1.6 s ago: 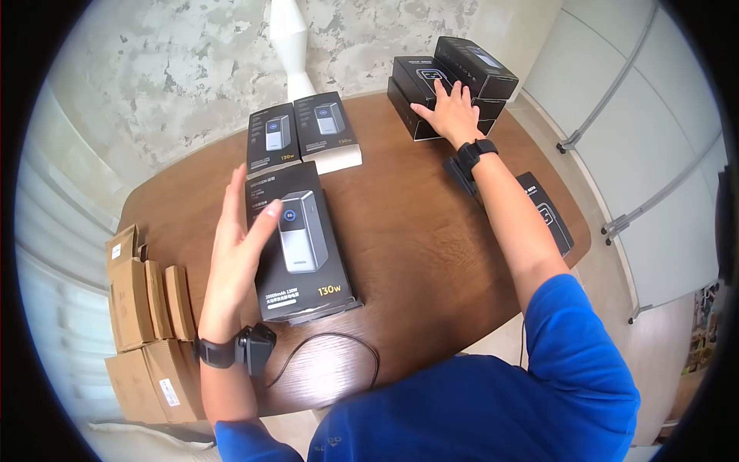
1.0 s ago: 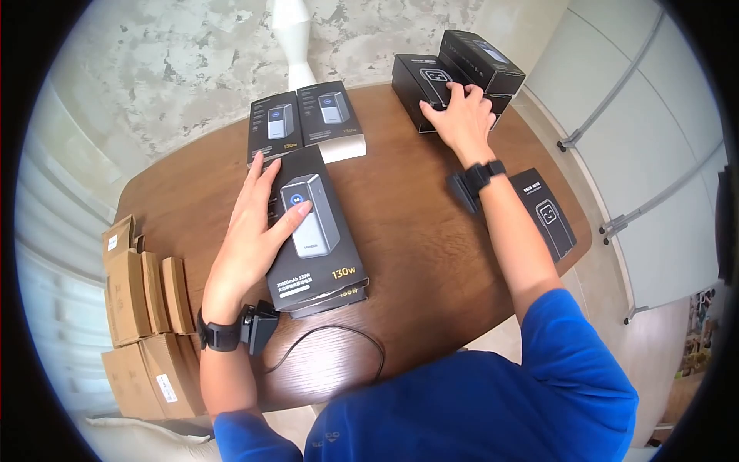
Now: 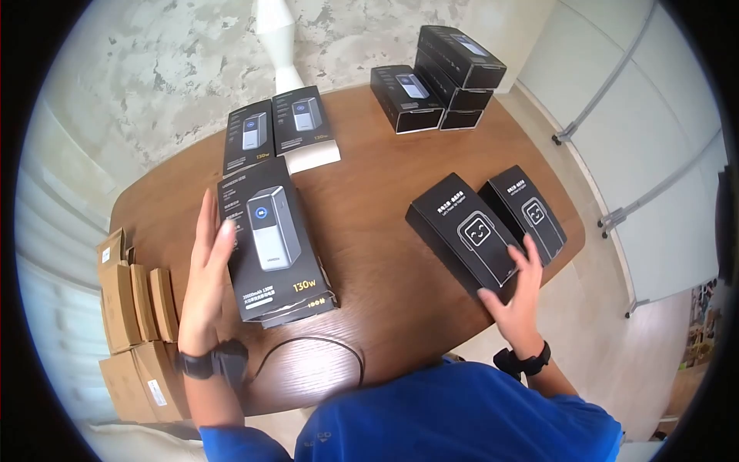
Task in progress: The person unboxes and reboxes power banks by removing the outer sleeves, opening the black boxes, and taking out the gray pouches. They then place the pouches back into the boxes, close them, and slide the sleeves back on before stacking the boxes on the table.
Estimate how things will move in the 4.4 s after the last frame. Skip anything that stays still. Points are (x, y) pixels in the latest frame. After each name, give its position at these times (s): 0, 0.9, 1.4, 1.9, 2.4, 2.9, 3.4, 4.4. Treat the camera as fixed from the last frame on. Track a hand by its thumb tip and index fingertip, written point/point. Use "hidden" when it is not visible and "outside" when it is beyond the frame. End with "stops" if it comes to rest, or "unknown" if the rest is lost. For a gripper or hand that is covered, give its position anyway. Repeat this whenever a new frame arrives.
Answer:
pair of sleeved black power bank boxes: (275, 245) (285, 196) (405, 52) (410, 62) (415, 62) (415, 61) (423, 66) (420, 72)
left hand: (230, 223)/(222, 193) (251, 321)/(282, 259) (375, 48)/(404, 60) (388, 49)/(406, 54) (412, 51)/(385, 55) (419, 38)/(401, 37) (423, 45)/(410, 47) (423, 242)/(400, 201)
right hand: (482, 291)/(511, 249) (347, 330)/(361, 209) (437, 48)/(416, 65) (421, 76)/(426, 79) (417, 118)/(414, 108) (407, 126)/(395, 114) (416, 112)/(405, 105) (536, 235)/(556, 204)

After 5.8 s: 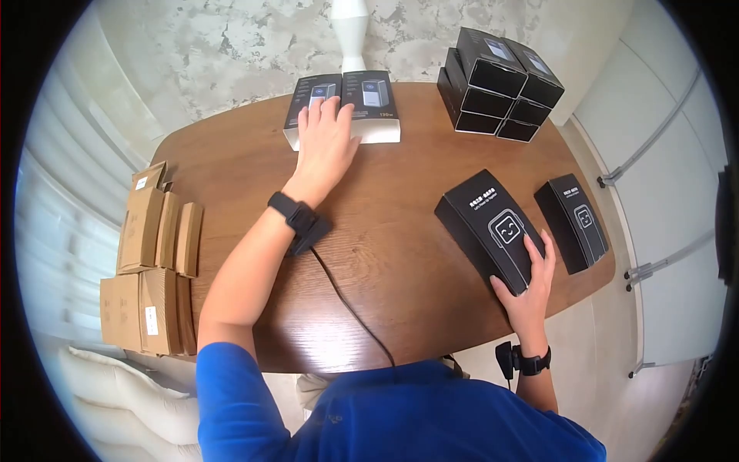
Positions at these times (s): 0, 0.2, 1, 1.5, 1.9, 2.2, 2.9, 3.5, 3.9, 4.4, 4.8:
black inner box with smiley graphic: (491, 231) (491, 231) (506, 229) (499, 234) (472, 259) (469, 258) (454, 268) hidden hidden hidden hidden
black 130W printed box sleeve: (371, 105) (373, 105) (398, 182) (345, 215) (340, 215) (337, 215) (344, 224) (368, 250) (374, 247) (415, 246) (560, 42)
left hand: (353, 135)/(351, 105) (349, 124)/(356, 107) (350, 162)/(348, 166) (281, 179)/(288, 193) (275, 181)/(283, 194) (273, 181)/(282, 195) (287, 186)/(300, 194) (328, 212)/(334, 195) (317, 202)/(325, 189) (331, 219)/(351, 204) (353, 239)/(365, 243)
right hand: (493, 281)/(528, 236) (496, 282)/(530, 237) (504, 274)/(551, 236) (516, 276)/(545, 240) (527, 319)/(532, 258) (521, 334)/(536, 267) (457, 322)/(493, 274) (392, 338)/(399, 273) (402, 332)/(422, 263) (468, 287)/(480, 234) (571, 66)/(603, 67)

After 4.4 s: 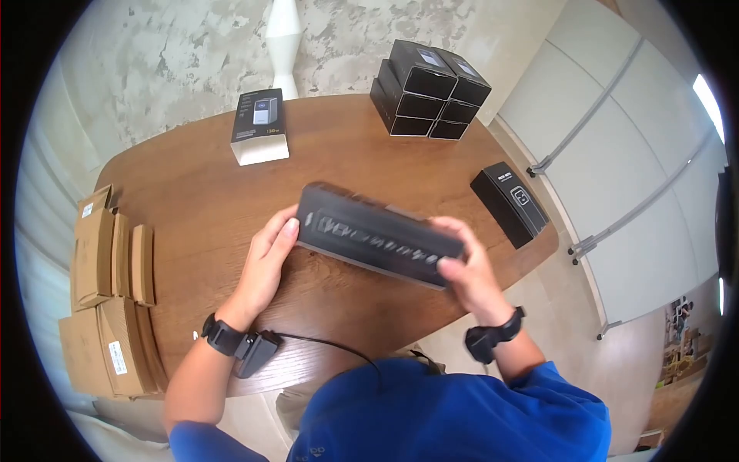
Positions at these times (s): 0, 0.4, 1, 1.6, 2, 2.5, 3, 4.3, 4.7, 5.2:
black inner box with smiley graphic: (509, 203) (509, 203) (509, 203) (509, 203) (505, 200) (454, 231) (442, 228) (454, 259) (425, 260) (412, 259)
black 130W printed box sleeve: (379, 236) (492, 47) (459, 51) (471, 63) stops
black 130W printed box sleeve: (260, 125) (260, 125) (260, 125) (260, 125) (260, 125) (263, 124) (269, 125) (323, 210) (318, 202) (320, 201)
left hand: (294, 220)/(308, 206) (315, 241)/(325, 245) (319, 258)/(324, 250) (317, 255)/(324, 250) (295, 222)/(294, 211) (245, 148)/(240, 127) (260, 142)/(250, 115) (272, 171)/(278, 185) (264, 166)/(274, 181) (273, 168)/(285, 177)
right hand: (435, 264)/(434, 219) (501, 66)/(530, 65) (457, 60)/(490, 58) (511, 203)/(536, 163) (511, 227)/(526, 196) (470, 269)/(483, 231) (458, 260)/(468, 224) (496, 284)/(493, 248) (468, 306)/(476, 265) (432, 298)/(445, 260)

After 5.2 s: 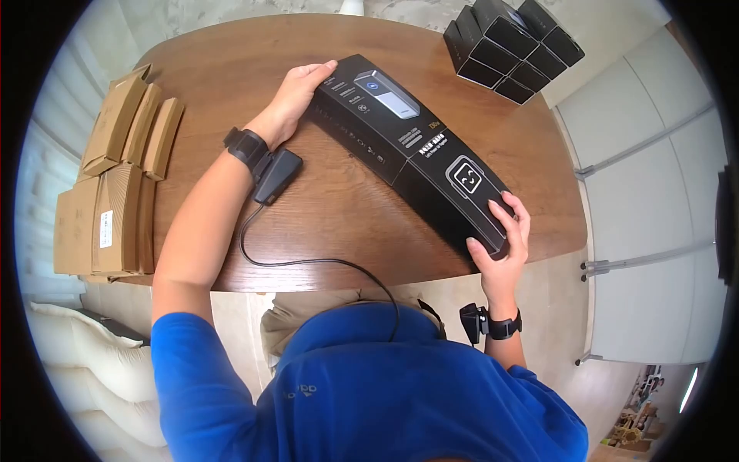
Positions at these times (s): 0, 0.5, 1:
black 130W printed box sleeve: (372, 113) (407, 141) (480, 76)
left hand: (335, 62)/(344, 76) (379, 81)/(387, 79) (358, 63)/(375, 77)
right hand: (464, 241)/(490, 203) (409, 214)/(453, 147) (545, 110)/(519, 96)

